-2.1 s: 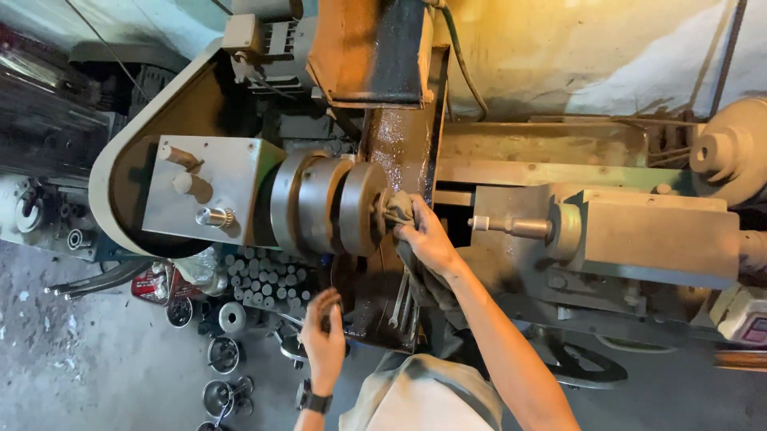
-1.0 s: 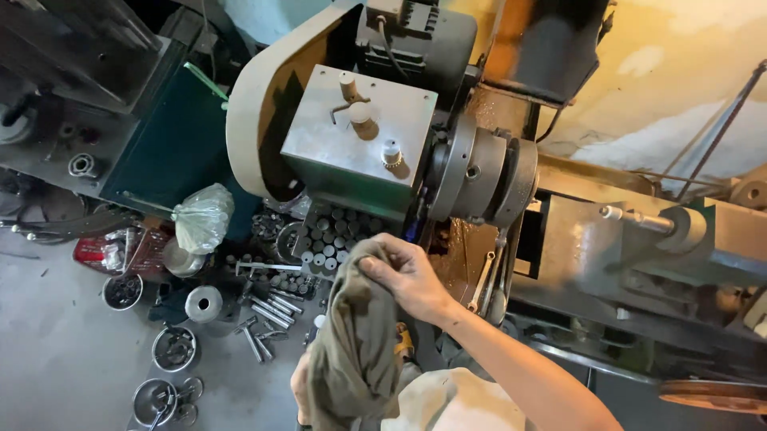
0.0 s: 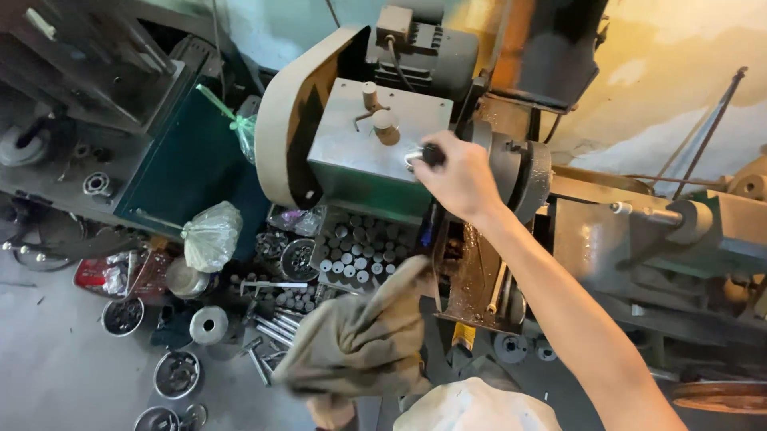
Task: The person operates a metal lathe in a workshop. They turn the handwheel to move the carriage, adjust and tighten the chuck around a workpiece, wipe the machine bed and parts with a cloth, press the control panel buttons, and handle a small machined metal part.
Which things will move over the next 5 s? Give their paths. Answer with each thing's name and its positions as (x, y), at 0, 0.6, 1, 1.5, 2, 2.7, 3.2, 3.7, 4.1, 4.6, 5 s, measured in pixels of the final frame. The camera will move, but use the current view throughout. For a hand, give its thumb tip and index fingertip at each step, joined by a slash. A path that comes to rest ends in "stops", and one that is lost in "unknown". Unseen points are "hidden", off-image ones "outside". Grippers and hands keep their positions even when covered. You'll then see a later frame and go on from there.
grey-brown cloth rag: (357, 341) (389, 313) (374, 294) (365, 239) (362, 231) stops
shiny steel cylindrical pin: (416, 157) (429, 230) (439, 286) (513, 279) (533, 334) (575, 251) (560, 228) (532, 192) (532, 191) (524, 196) (524, 196)
small toothed metal ring: (411, 157) (411, 157) (411, 157) (411, 157) (411, 157) (559, 242) (545, 223) (525, 188) (529, 187) stops
round steel lathe chuck: (509, 177) (509, 177) (509, 177) (509, 177) (509, 177) (509, 177) (509, 177) (504, 161) (499, 164) (494, 165) (490, 167)
left hand: outside/(350, 409) (421, 317)/(415, 300) (387, 316)/(389, 284) (370, 252)/(374, 243) (410, 205)/(390, 215) (568, 253)/(570, 227) (534, 158)/(545, 145) (499, 134)/(498, 132) (494, 136)/(497, 134) (489, 142)/(495, 127) (488, 144)/(498, 132)
right hand: (415, 164)/(421, 148) (413, 300)/(416, 313) (445, 303)/(444, 276) (517, 293)/(515, 269) (530, 349)/(525, 326) (582, 259)/(575, 243) (556, 234)/(553, 220) (532, 199)/(536, 184) (531, 199)/(534, 185) (560, 163)/(535, 164) (540, 149)/(500, 157)

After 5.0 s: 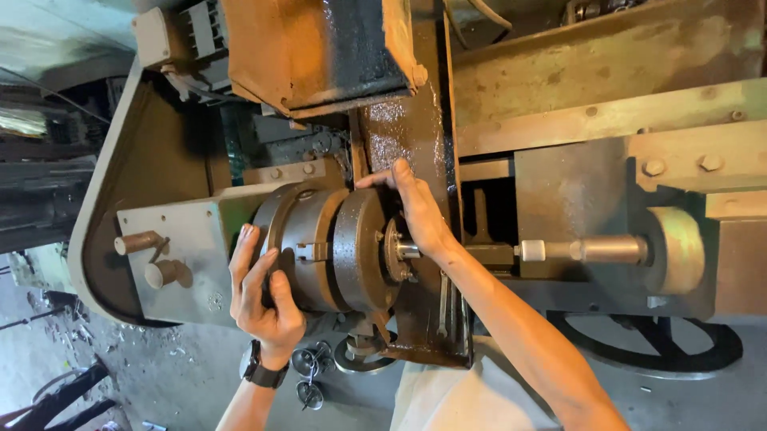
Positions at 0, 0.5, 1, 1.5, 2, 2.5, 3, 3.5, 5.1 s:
round steel lathe chuck: (326, 249) (319, 258) (305, 272) (300, 292) (290, 303) (254, 374) (328, 251) stops
long steel chuck wrench: (457, 309) (457, 309) (457, 309) (457, 309) (444, 311) (386, 391) (372, 330) (373, 349) hidden
grey-green hinged chuck guard: (321, 57) (321, 57) (321, 57) (321, 57) (321, 57) (321, 57) (321, 57) (321, 57) outside
left hand: (271, 272)/(271, 251) (266, 276)/(264, 256) (258, 284)/(222, 259) (260, 290)/(221, 266) (263, 290)/(224, 266) (263, 364)/(220, 369) (410, 228)/(413, 212) (429, 249)/(416, 223) unknown
right hand: (403, 164)/(360, 190) (401, 164)/(356, 192) (429, 234)/(434, 208) (421, 378)/(448, 355) (459, 336)/(463, 319) (412, 427)/(386, 406) (370, 349)/(361, 327) (397, 373)/(367, 361) unknown

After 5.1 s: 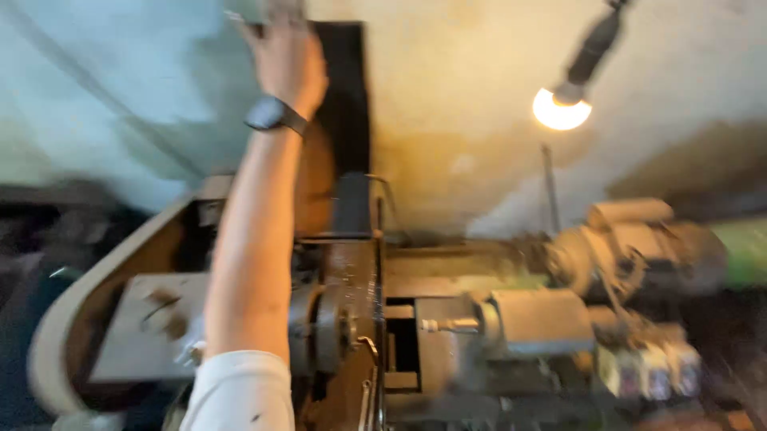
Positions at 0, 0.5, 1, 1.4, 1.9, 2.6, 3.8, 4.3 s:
grey-green hinged chuck guard: (326, 126) (333, 175) (340, 229) (346, 275) (334, 289) stops
spoked handwheel with crank handle: outside outside (492, 427) outside outside (485, 430) outside outside
carriage with grinding spindle, motor and switches: (542, 321) (542, 321) (522, 281) (526, 303) (492, 293) (440, 282) (497, 292) (497, 292)

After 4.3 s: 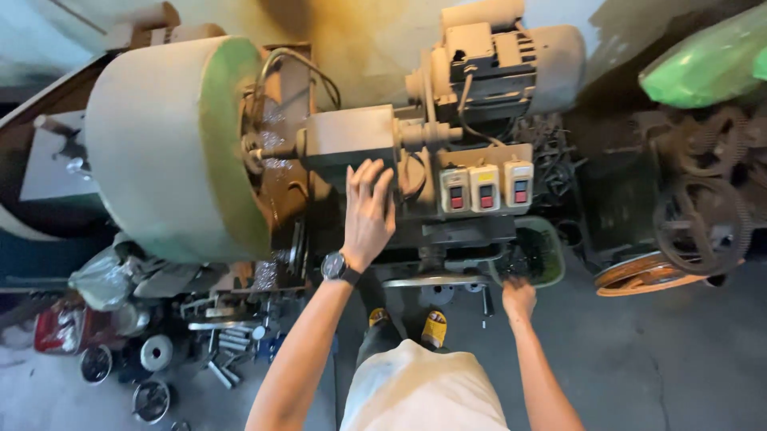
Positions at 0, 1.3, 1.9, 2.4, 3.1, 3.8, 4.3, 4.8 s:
left hand: (391, 198)/(392, 171) (384, 196)/(370, 151) (387, 195)/(372, 151) (388, 196)/(376, 150) (389, 190)/(370, 149) (398, 187)/(379, 149) (389, 195)/(369, 153) (397, 193)/(376, 153)
right hand: (507, 276)/(511, 274) (397, 311)/(399, 319) (461, 313)/(462, 318) (477, 313)/(480, 316) (407, 314)/(409, 320) (474, 311)/(477, 318) (389, 316)/(390, 326) (481, 311)/(483, 315)

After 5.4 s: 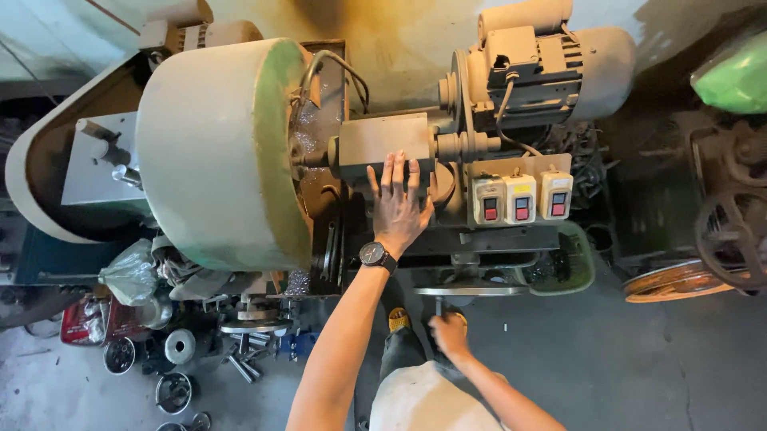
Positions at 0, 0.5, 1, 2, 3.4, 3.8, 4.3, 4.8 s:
left hand: (428, 199)/(413, 160) (428, 194)/(412, 158) (440, 198)/(428, 155) (441, 195)/(427, 157) (435, 194)/(423, 155) (438, 199)/(429, 158) (428, 196)/(416, 159) (437, 198)/(424, 159)
right hand: (436, 319)/(438, 327) (465, 318)/(467, 325) (521, 311)/(524, 318) (492, 321)/(493, 327) (493, 320)/(493, 323) (520, 314)/(520, 320) (418, 317)/(420, 327) (486, 322)/(485, 326)

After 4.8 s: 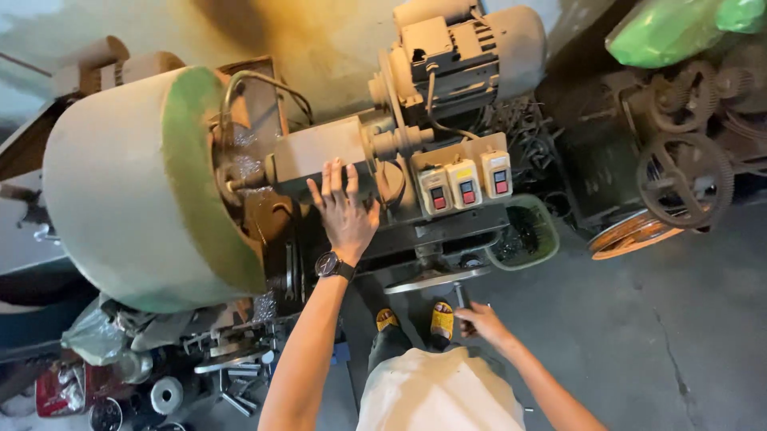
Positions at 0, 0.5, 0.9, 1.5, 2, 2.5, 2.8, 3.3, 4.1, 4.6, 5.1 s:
grey-green hinged chuck guard: (146, 189) (146, 189) (146, 189) (146, 189) (146, 189) (146, 189) (146, 189) (146, 189) (146, 189) (117, 116) (85, 35)
spoked handwheel with crank handle: (437, 280) (434, 285) (434, 285) (434, 285) (446, 316) (444, 303) (442, 309) (435, 299) (399, 289) (399, 289) hidden
carriage with grinding spindle, motor and switches: (319, 153) (336, 157) (336, 157) (336, 157) (343, 199) (334, 191) (334, 186) (389, 167) (404, 150) stops
left hand: (376, 200)/(350, 165) (397, 225)/(391, 198) (461, 241)/(458, 199) (454, 241)/(449, 202) (395, 315)/(391, 294) (441, 321)/(441, 300) (428, 323)/(428, 303) (396, 328)/(396, 307) (124, 313)/(56, 311) unknown
right hand: (457, 310)/(458, 314) (495, 287)/(513, 279) (490, 240)/(494, 202) (483, 232)/(482, 195) (453, 321)/(460, 314) (425, 340)/(423, 330) (463, 307)/(467, 304) (472, 327)/(474, 324) (309, 342)/(305, 334) (301, 310)/(301, 303) (312, 288)/(308, 284)

